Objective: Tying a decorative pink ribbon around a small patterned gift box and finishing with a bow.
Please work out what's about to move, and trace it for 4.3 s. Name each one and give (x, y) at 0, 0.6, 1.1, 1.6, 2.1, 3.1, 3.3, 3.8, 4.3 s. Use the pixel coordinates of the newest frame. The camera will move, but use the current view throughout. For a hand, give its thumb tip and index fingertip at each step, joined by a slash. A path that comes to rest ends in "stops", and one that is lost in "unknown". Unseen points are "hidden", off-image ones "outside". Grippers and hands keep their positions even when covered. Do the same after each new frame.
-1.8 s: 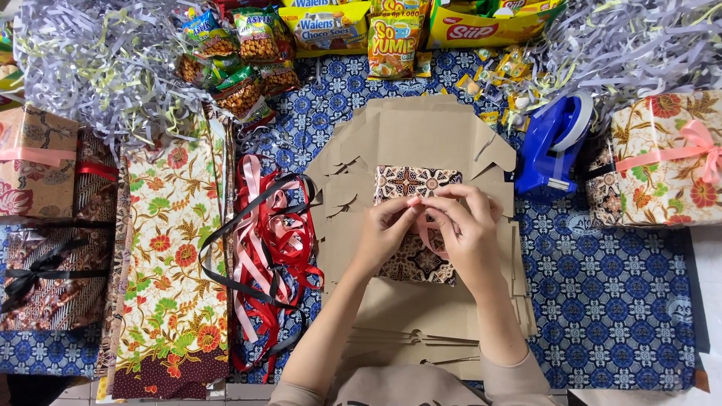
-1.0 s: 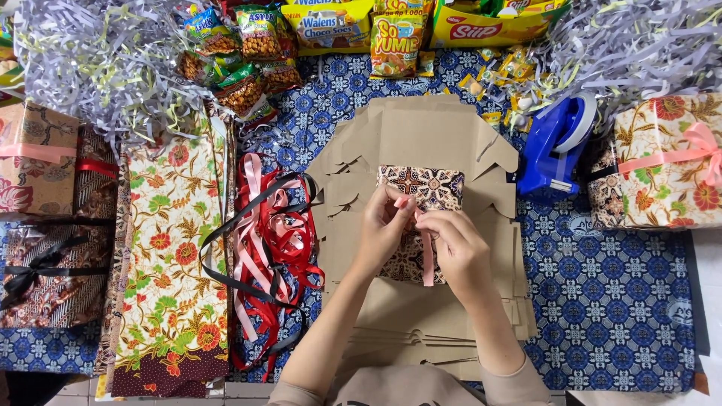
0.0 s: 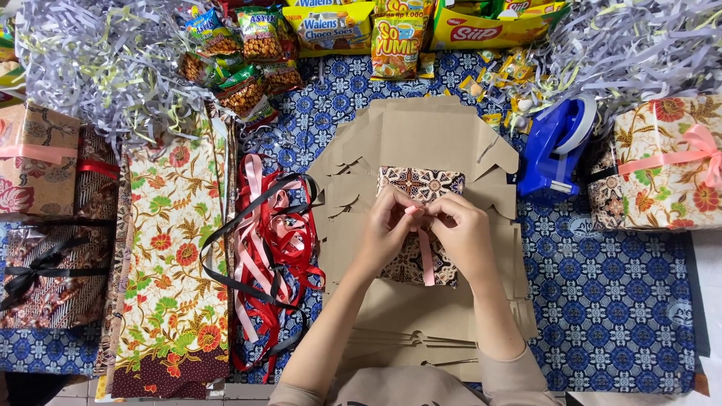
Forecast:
pink satin ribbon: (417, 215) (416, 214) (413, 222) (422, 218) (413, 221) (410, 232) (410, 232) (412, 230) (411, 221)
left hand: (421, 209)/(420, 208) (423, 216)/(418, 216) (415, 209)/(411, 209) (418, 215)/(412, 214) (399, 230)/(393, 230) (397, 261)/(394, 247) (413, 270)/(408, 252) (403, 241)/(397, 239) (407, 231)/(403, 229)
right hand: (418, 217)/(423, 219) (417, 208)/(424, 212) (417, 218)/(422, 211) (432, 200)/(434, 197) (430, 195)/(430, 192) (423, 231)/(434, 232) (416, 239)/(433, 231) (422, 228)/(425, 226) (413, 230)/(426, 230)

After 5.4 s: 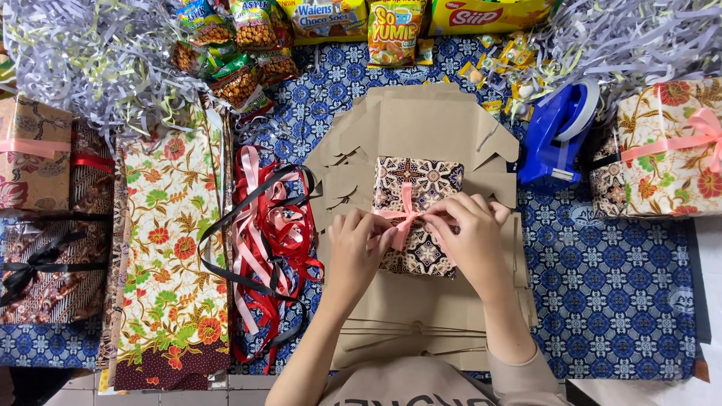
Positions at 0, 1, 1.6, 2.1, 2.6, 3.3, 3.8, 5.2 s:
pink satin ribbon: (407, 215) (412, 211) (409, 220) (408, 216) (412, 215) (421, 207) (420, 212) (417, 213)
left hand: (395, 231)/(388, 231) (410, 223)/(408, 221) (396, 237)/(386, 217) (398, 246)/(401, 241) (438, 260)/(438, 246) (413, 222)/(418, 212) (410, 223)/(417, 212) (413, 223)/(411, 212)
right hand: (424, 217)/(429, 215) (427, 201)/(426, 204) (431, 208)/(432, 208) (422, 210)/(423, 210) (428, 202)/(424, 194) (422, 227)/(430, 227) (425, 242)/(433, 244) (485, 172)/(485, 170)

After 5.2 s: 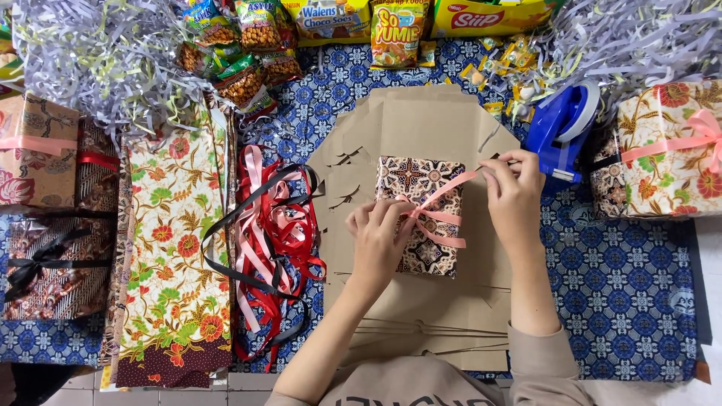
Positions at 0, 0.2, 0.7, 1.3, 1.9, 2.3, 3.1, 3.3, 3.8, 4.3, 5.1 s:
left hand: (414, 220)/(413, 210) (405, 216)/(399, 205) (404, 205)/(399, 196) (401, 188)/(398, 187) (402, 203)/(407, 194) (398, 201)/(403, 185) (409, 219)/(405, 217) (409, 219)/(407, 212) (410, 216)/(403, 215) (372, 206)/(379, 195) (348, 255)/(360, 253)
right hand: (486, 170)/(486, 168) (479, 187)/(474, 182) (412, 214)/(418, 211) (420, 212)/(421, 209) (413, 215)/(417, 212) (422, 213)/(421, 206) (425, 203)/(427, 200) (422, 208)/(418, 202) (449, 183)/(447, 186) (479, 174)/(472, 166) (490, 172)/(491, 159)

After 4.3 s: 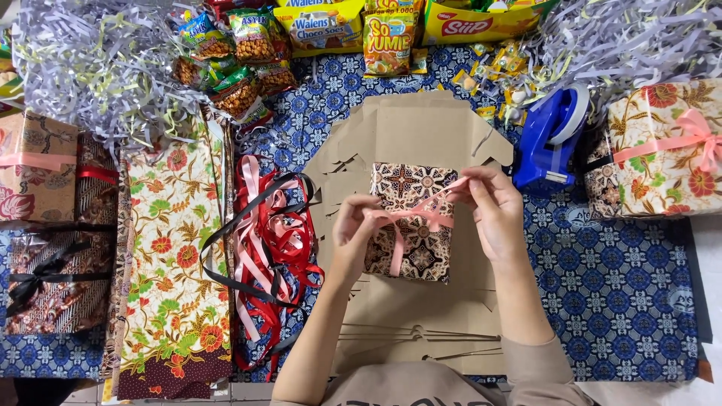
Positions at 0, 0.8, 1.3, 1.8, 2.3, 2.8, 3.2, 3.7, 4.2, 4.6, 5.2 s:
left hand: (369, 213)/(375, 201) (345, 262)/(358, 260) (390, 232)/(378, 229) (399, 231)/(391, 228) (405, 227)/(400, 227) (417, 227)/(414, 232) (417, 231)/(412, 237) (414, 235)/(410, 236) (385, 253)/(399, 243) (407, 238)/(401, 244) (414, 228)/(408, 222)
right hand: (474, 179)/(466, 171) (484, 176)/(485, 163) (420, 215)/(423, 210) (418, 211)/(419, 206) (418, 212)/(421, 211) (419, 200)/(425, 204) (420, 195)/(429, 203) (430, 193)/(433, 203) (428, 195)/(435, 204) (422, 197)/(435, 204) (418, 200)/(434, 203)

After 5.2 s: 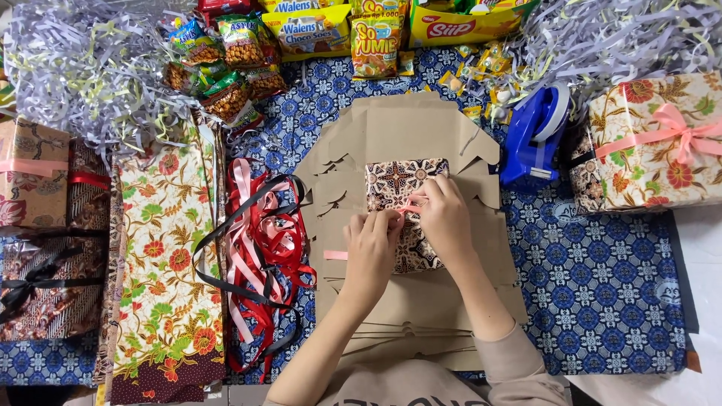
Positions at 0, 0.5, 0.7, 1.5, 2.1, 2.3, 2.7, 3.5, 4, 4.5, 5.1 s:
pink satin ribbon: (405, 209) (404, 209) (403, 210) (405, 214) (412, 207) (416, 206) (421, 206) (402, 196) (407, 200) (403, 198) (403, 196)
left hand: (401, 226)/(395, 220) (395, 239)/(388, 222) (381, 248)/(367, 228) (413, 251)/(410, 245) (403, 199)/(411, 192) (405, 198)/(415, 189) (401, 204)/(413, 201) (395, 196)/(400, 186) stops
right hand: (405, 198)/(421, 201) (404, 197)/(421, 201) (406, 196)/(422, 202) (405, 198)/(421, 203) (415, 195)/(422, 196) (422, 192)/(431, 189) (421, 177)/(437, 179) (417, 210)/(412, 211) (427, 198)/(430, 207) (407, 204)/(414, 187) (403, 208)/(407, 203)

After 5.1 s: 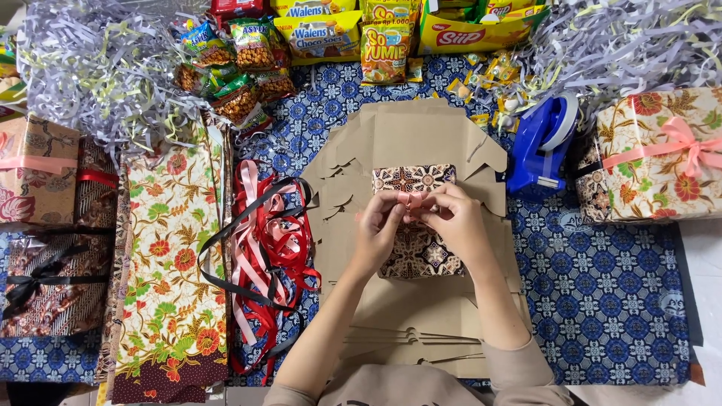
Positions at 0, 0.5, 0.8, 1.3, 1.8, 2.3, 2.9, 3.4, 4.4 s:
pink satin ribbon: (413, 202) (419, 206) (417, 206) (415, 204) (415, 210) (415, 210) (410, 211) (407, 214) (404, 221)
left hand: (403, 203)/(408, 194) (411, 207)/(416, 191) (421, 218)/(426, 195) (421, 203)/(425, 200) (422, 208)/(428, 207) (417, 210)/(419, 207) (407, 203)/(403, 209) (412, 212)/(411, 212) (418, 220)/(414, 219)
right hand: (413, 214)/(417, 209) (418, 213)/(432, 198) (419, 210)/(443, 204) (425, 216)/(438, 206) (425, 208)/(421, 202) (432, 201)/(430, 211) (421, 223)/(410, 229) (413, 222)/(413, 201) (410, 214)/(424, 220)

